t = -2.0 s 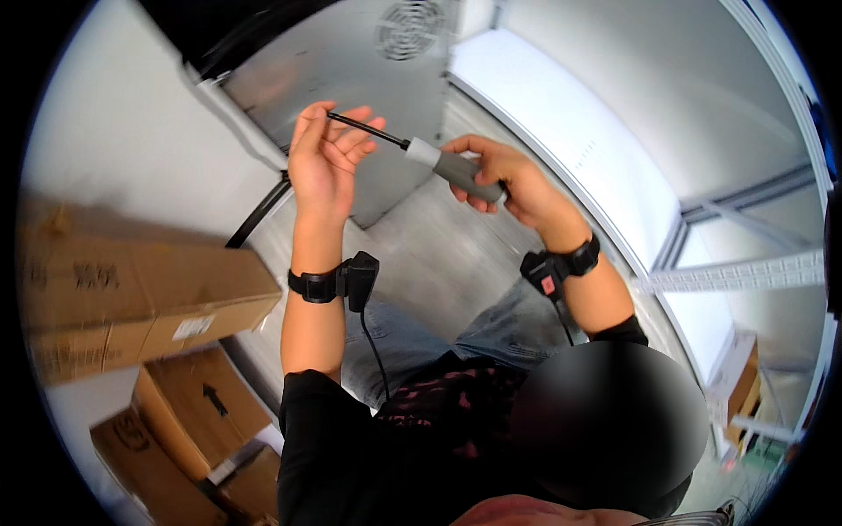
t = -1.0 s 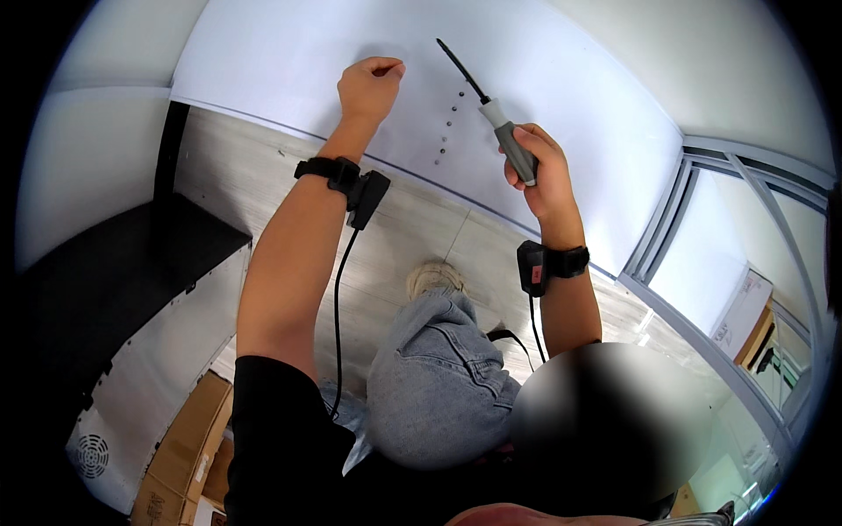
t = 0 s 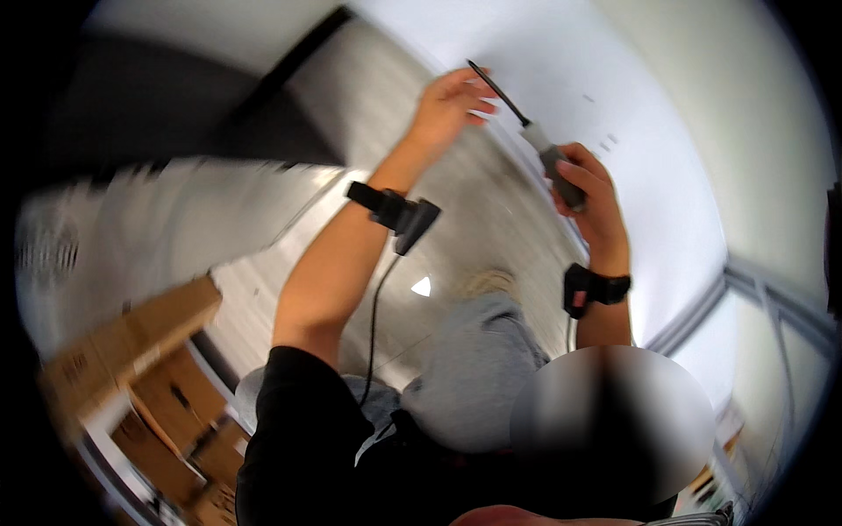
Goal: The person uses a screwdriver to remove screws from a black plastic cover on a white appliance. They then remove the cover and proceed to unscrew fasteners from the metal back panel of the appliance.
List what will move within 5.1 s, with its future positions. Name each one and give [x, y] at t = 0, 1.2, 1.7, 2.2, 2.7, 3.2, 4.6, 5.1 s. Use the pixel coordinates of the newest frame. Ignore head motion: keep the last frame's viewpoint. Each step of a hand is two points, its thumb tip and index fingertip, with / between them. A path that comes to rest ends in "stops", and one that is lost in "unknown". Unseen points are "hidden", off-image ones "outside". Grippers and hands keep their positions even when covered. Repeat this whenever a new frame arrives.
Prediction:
gray-handled screwdriver: [535, 137] [174, 338] [148, 348] [143, 349] [151, 348] [152, 350] [158, 343] [173, 349]
left hand: [478, 80]/[487, 71] [130, 288]/[137, 270] [104, 296]/[108, 277] [101, 299]/[106, 281] [105, 298]/[109, 282] [106, 300]/[113, 283] [106, 302]/[115, 285] [98, 316]/[108, 300]
right hand: [565, 158]/[553, 154] [183, 368]/[184, 340] [159, 384]/[158, 357] [153, 389]/[155, 359] [166, 388]/[165, 347] [167, 391]/[166, 350] [190, 382]/[182, 346] [201, 388]/[187, 356]

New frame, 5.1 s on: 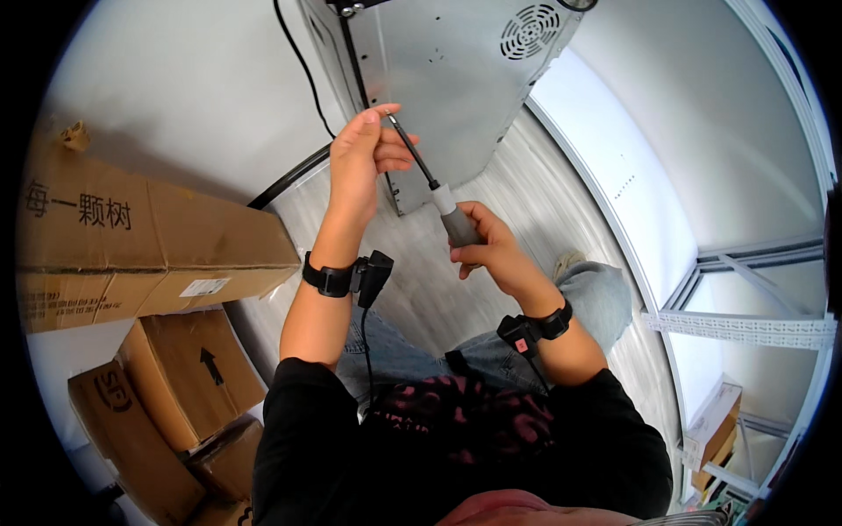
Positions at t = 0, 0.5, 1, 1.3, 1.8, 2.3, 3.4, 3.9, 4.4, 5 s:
gray-handled screwdriver: [442, 199] [583, 176] [625, 187] [632, 197] [627, 192] [601, 163] [440, 181] [425, 179] [420, 178] [417, 183]
small metal screw: [389, 116] [531, 116] [583, 141] [598, 149] [613, 157] stops
left hand: [377, 111]/[400, 112] [515, 109]/[521, 115] [601, 142]/[599, 147] [604, 157]/[601, 157] [606, 160]/[605, 157] [575, 132]/[577, 134] [388, 131]/[403, 125] [380, 131]/[392, 122] [377, 126]/[390, 121] [387, 128]/[395, 129]
right hand: [453, 251]/[447, 215] [599, 203]/[592, 196] [631, 196]/[626, 199] [636, 204]/[630, 207] [630, 199]/[625, 202] [609, 173]/[604, 174] [465, 205]/[453, 199] [453, 201]/[432, 199] [452, 195]/[424, 198] [430, 215]/[426, 198]

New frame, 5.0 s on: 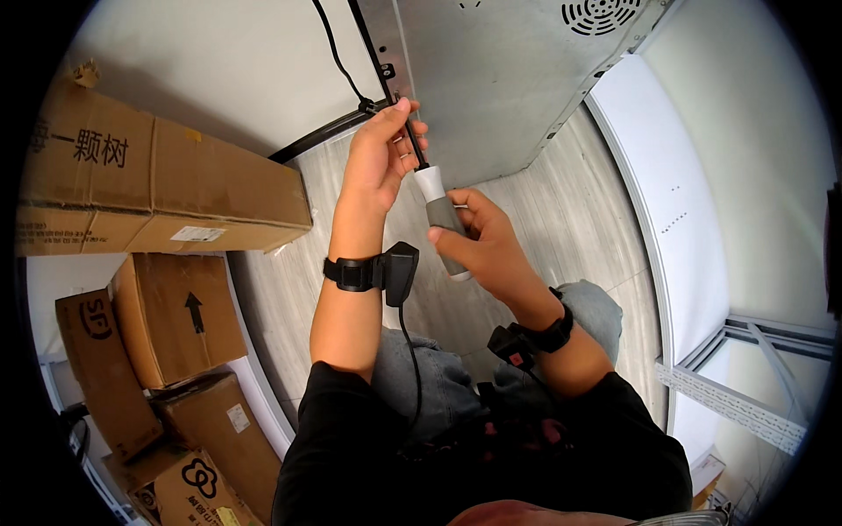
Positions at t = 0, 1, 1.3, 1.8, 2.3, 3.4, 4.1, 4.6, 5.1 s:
gray-handled screwdriver: [429, 183] [424, 190] [426, 192] [430, 191] [430, 191] [444, 196] [618, 177] [676, 232] [676, 243]
small metal screw: [397, 95] [397, 95] [397, 95] [397, 95] [397, 95] [402, 108] [562, 122] [683, 188] [682, 190]
left hand: [403, 105]/[416, 108] [411, 113]/[416, 107] [413, 113]/[416, 107] [410, 111]/[415, 109] [407, 108]/[415, 107] [395, 104]/[411, 107] [533, 110]/[544, 110] [667, 180]/[667, 184] [660, 186]/[658, 186]
right hand: [434, 231]/[438, 204] [427, 255]/[425, 218] [426, 264]/[425, 217] [429, 272]/[431, 227] [429, 264]/[429, 221] [456, 248]/[451, 214] [653, 204]/[630, 183] [680, 245]/[675, 239] [677, 254]/[674, 251]

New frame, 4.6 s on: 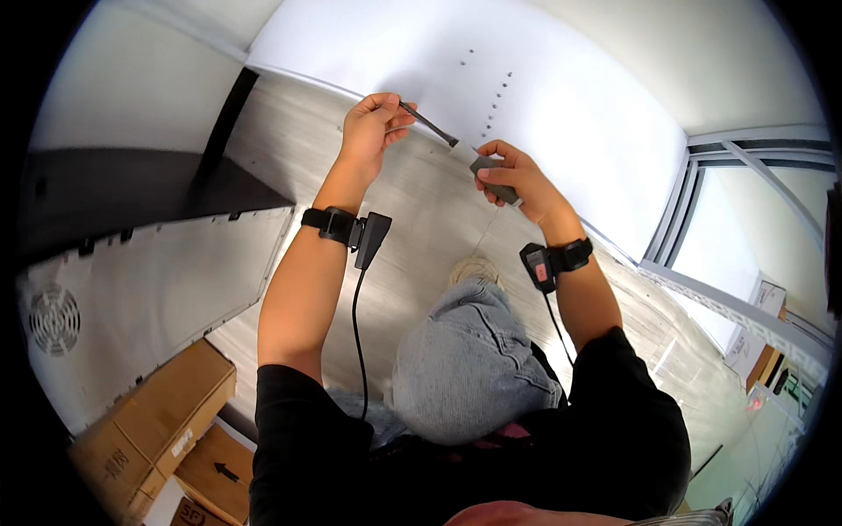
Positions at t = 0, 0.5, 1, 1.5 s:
gray-handled screwdriver: [466, 151] [508, 139] [509, 142] [431, 132]
small metal screw: [399, 101] [435, 81] [461, 68] [457, 70]
left hand: [394, 96]/[402, 100] [439, 79]/[439, 80] [450, 80]/[448, 75] [353, 129]/[357, 123]
right hand: [481, 170]/[478, 157] [515, 156]/[515, 149] [514, 158]/[516, 152] [446, 150]/[446, 135]

